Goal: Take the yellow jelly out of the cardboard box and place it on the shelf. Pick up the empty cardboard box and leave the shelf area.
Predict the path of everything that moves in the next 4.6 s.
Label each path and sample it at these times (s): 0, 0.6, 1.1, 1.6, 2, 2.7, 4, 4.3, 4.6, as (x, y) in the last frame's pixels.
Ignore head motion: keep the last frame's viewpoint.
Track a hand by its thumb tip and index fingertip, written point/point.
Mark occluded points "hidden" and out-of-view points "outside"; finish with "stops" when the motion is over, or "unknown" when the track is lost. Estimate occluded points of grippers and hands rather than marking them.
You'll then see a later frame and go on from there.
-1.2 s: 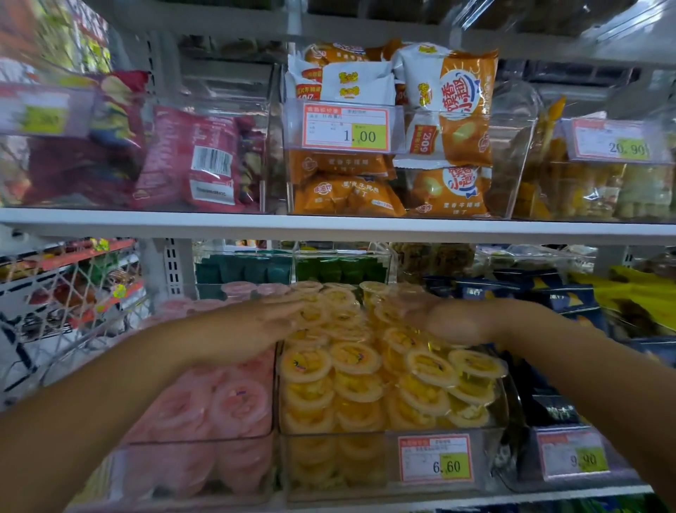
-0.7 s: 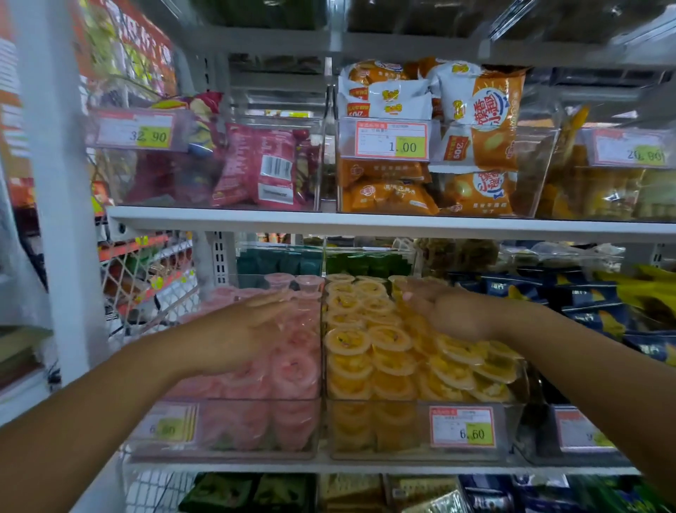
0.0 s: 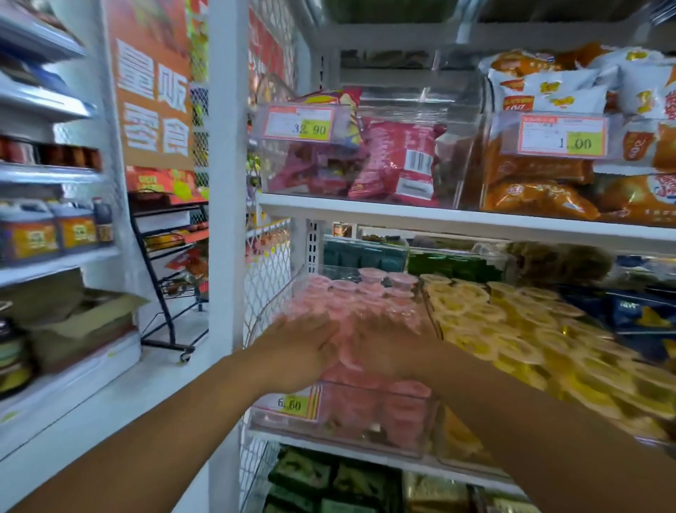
left hand: (343, 339)/(340, 331) (338, 317)/(342, 299) (374, 336)/(379, 304) outside outside outside outside outside outside
right hand: (354, 348)/(356, 340) (348, 323)/(357, 300) (399, 344)/(378, 317) outside outside outside outside (22, 457)/(63, 437) outside/(40, 309)

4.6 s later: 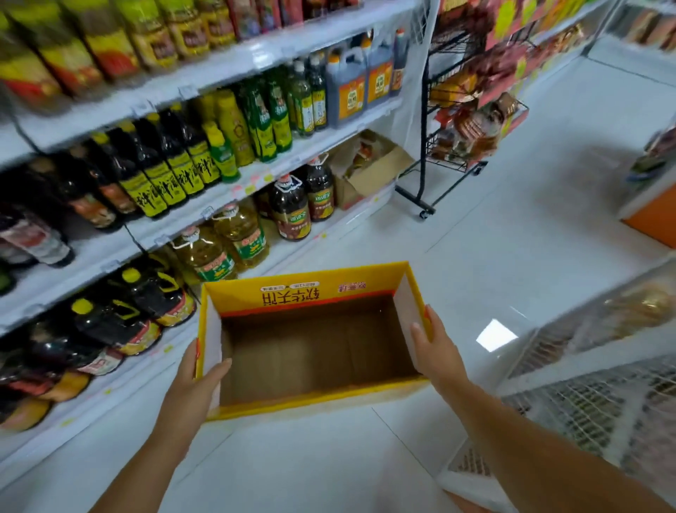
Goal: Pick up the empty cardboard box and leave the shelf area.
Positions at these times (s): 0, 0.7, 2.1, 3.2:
yellow cardboard box: (313, 342) (442, 152) (658, 15) (524, 103)
left hand: (227, 352)/(196, 332) (371, 146)/(352, 133) (618, 11)/(595, 10) (516, 100)/(502, 106)
right hand: (416, 321)/(428, 304) (533, 149)/(543, 146) outside (544, 84)/(542, 95)

